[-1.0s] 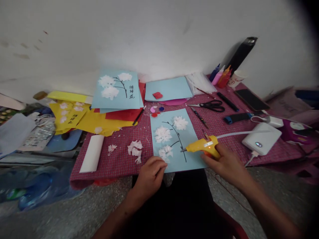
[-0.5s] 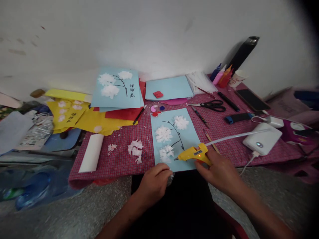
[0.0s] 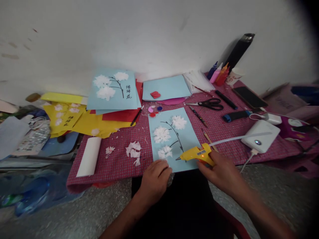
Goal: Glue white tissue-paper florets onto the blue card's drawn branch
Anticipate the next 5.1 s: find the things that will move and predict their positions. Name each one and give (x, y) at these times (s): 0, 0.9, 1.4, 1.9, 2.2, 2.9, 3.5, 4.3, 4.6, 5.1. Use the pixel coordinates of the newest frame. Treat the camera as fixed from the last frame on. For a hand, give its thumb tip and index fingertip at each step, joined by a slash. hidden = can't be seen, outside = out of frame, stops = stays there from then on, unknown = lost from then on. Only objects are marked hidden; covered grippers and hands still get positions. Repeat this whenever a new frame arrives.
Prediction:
yellow hot glue gun: (199, 154) (198, 154) (199, 155) (201, 154) (201, 154) (198, 153) (199, 154) (203, 153) (201, 153) (190, 153)
white tissue-paper floret: (137, 162) (137, 162) (137, 162) (137, 162) (137, 162) (137, 162) (139, 162) (173, 171) (171, 162) (171, 163)
left hand: (167, 170)/(172, 169) (166, 162)/(171, 161) (164, 166)/(170, 160) (160, 168)/(167, 162) (146, 169)/(152, 166) (132, 166)/(135, 159) (135, 164)/(139, 164) (170, 172)/(173, 173) (169, 162)/(171, 164) (167, 164)/(170, 166)
right hand: (200, 161)/(206, 161) (199, 161)/(206, 163) (200, 161)/(204, 161) (202, 162)/(209, 164) (201, 161)/(209, 164) (197, 162)/(209, 165) (197, 161)/(208, 165) (202, 162)/(212, 166) (201, 161)/(210, 164) (195, 160)/(197, 158)

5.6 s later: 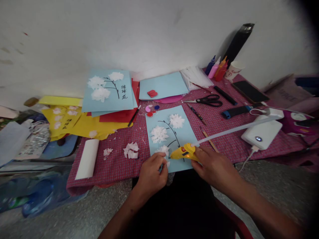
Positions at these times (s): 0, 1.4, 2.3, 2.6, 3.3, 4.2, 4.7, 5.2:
yellow hot glue gun: (185, 152) (189, 149) (189, 149) (189, 149) (189, 149) (190, 148) (195, 148) (207, 113)
white tissue-paper floret: (168, 164) (171, 159) stops
left hand: (164, 165)/(167, 166) (167, 161)/(169, 164) (167, 158)/(168, 160) (169, 163)/(169, 157) (169, 161)/(170, 163) (170, 170)/(172, 164) (163, 167)/(165, 162) (167, 170)/(170, 168)
right hand: (194, 158)/(192, 154) (198, 155)/(193, 149) (197, 155)/(193, 148) (198, 155)/(194, 148) (197, 155)/(194, 148) (199, 154)/(197, 150) (201, 154)/(200, 152) (211, 122)/(209, 123)

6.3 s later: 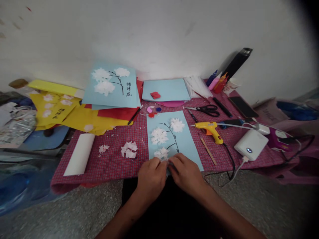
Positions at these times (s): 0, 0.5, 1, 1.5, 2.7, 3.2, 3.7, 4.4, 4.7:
yellow hot glue gun: (209, 128) (209, 128) (209, 128) (209, 128) (209, 128) (209, 128) (209, 126) (199, 149) (189, 148)
white tissue-paper floret: hidden hidden hidden (128, 154) (152, 165) (169, 166) (168, 151) (173, 149) (170, 148)
left hand: (164, 166)/(165, 167) (161, 168)/(162, 168) (148, 177)/(151, 173) (127, 158)/(127, 152) (148, 168)/(150, 166) (166, 167)/(171, 168) (164, 152)/(167, 153) (171, 147)/(173, 150) (168, 146)/(169, 149)
right hand: (172, 164)/(169, 162) (170, 162)/(170, 165) (171, 164)/(168, 162) (182, 165)/(179, 162) (156, 171)/(153, 166) (172, 171)/(168, 172) (212, 133)/(214, 132) (200, 157)/(206, 154) (193, 156)/(197, 154)

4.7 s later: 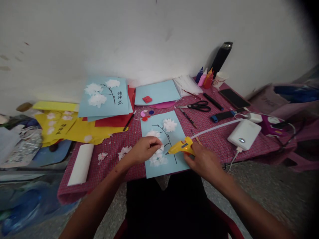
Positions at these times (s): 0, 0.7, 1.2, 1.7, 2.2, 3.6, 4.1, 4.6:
yellow hot glue gun: (182, 146) (177, 146) (177, 146) (178, 148) (181, 148) (203, 151) (203, 151) (206, 150)
left hand: (160, 146)/(162, 149) (158, 150)/(161, 151) (158, 150)/(161, 152) (160, 150)/(162, 152) (164, 150)/(166, 153) (161, 152)/(162, 154) (165, 152)/(163, 153) (123, 141)/(127, 139)
right hand: (187, 153)/(191, 151) (185, 151)/(184, 147) (186, 153)/(184, 148) (187, 154)/(185, 149) (188, 153)/(189, 150) (201, 158)/(210, 164) stops

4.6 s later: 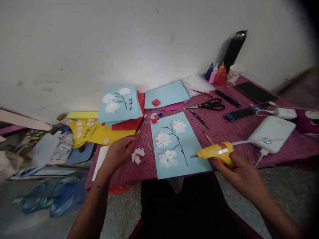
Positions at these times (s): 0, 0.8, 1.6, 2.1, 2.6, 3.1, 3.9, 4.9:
yellow hot glue gun: (218, 151) (211, 146) (215, 144) (219, 143) (218, 144) (217, 144) (217, 144) (202, 161)
white tissue-paper floret: hidden (139, 151) (168, 151) (177, 157) (176, 158) (175, 158) (173, 157) hidden
left hand: (133, 143)/(136, 141) (138, 151)/(140, 153) (163, 152)/(164, 152) (176, 156)/(177, 159) (173, 156)/(174, 161) (168, 158)/(172, 161) (161, 148)/(167, 148) (160, 184)/(166, 179)
right hand: (212, 161)/(225, 167) (208, 155)/(221, 163) (211, 153)/(220, 159) (214, 152)/(222, 158) (213, 152)/(219, 155) (213, 153)/(219, 156) (213, 153)/(219, 156) (200, 169)/(213, 176)

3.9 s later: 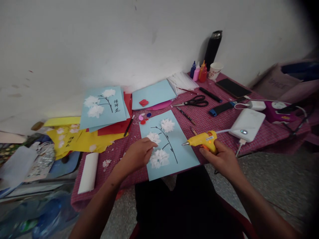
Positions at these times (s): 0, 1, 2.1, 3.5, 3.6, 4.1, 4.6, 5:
yellow hot glue gun: (204, 139) (191, 158) (188, 159) (170, 155) (169, 155) (170, 158) (170, 158) (167, 161)
white tissue-paper floret: hidden (127, 164) (126, 161) (161, 170) (161, 171) (159, 168) (162, 171) (158, 173)
left hand: (152, 149)/(158, 148) (152, 186)/(158, 180) (125, 163)/(128, 163) (162, 176)/(163, 168) (164, 179)/(163, 167) (162, 171)/(162, 165) (163, 176)/(165, 170) (159, 185)/(168, 182)
right hand: (200, 148)/(206, 151) (189, 165)/(202, 171) (186, 169)/(196, 172) (165, 169)/(171, 165) (165, 169)/(171, 165) (164, 170)/(169, 161) (166, 172)/(170, 165) (165, 181)/(169, 173)

